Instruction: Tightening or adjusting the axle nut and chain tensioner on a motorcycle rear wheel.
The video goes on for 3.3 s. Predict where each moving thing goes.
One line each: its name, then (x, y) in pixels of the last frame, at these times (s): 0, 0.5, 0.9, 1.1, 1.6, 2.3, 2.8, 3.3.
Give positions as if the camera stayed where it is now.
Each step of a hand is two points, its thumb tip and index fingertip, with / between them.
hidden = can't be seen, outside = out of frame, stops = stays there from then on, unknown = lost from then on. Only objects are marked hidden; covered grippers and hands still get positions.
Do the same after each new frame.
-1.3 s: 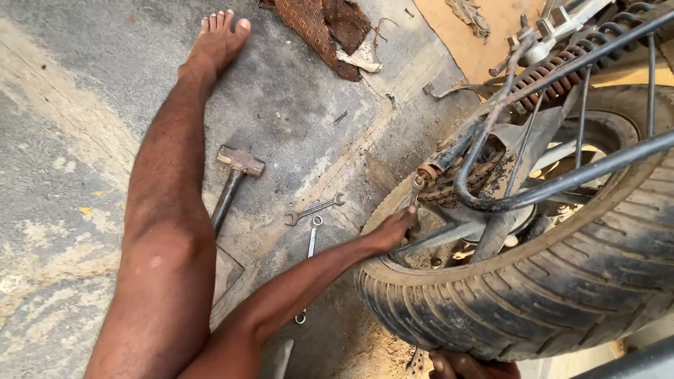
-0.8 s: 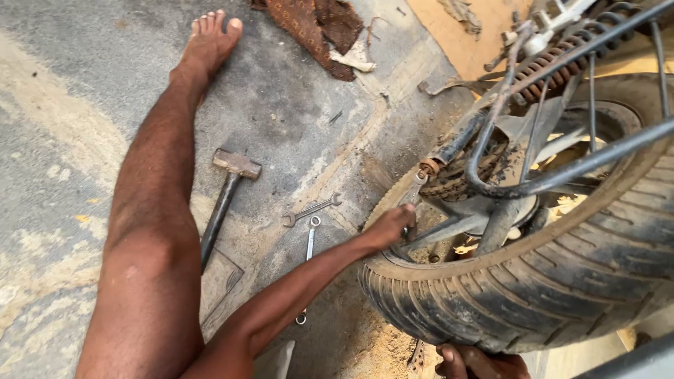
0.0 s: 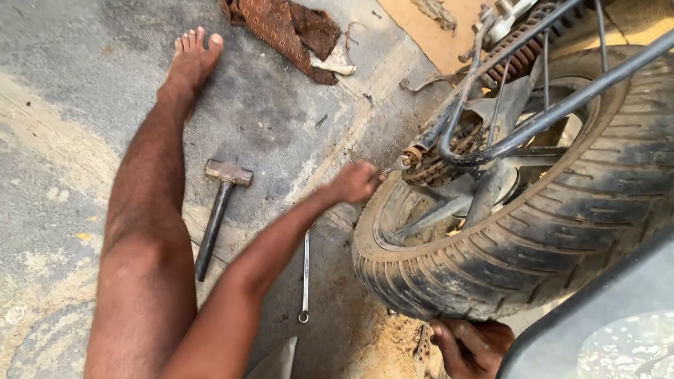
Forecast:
small steel spanner: (386, 171) (400, 126) (379, 183) (392, 177) (400, 177) (399, 177) (402, 178) (404, 172)
left hand: (383, 179)/(373, 186) (387, 122)/(374, 120) (378, 187)/(374, 195) (393, 183)/(395, 190) (399, 183)/(400, 189) (403, 182)/(402, 188) (404, 184)/(409, 187) (405, 177)/(406, 185)
right hand: (440, 326)/(438, 323) (461, 346)/(452, 333) (443, 354)/(449, 345) (451, 357)/(449, 344) (443, 344)/(448, 335) (431, 347)/(439, 339) stops

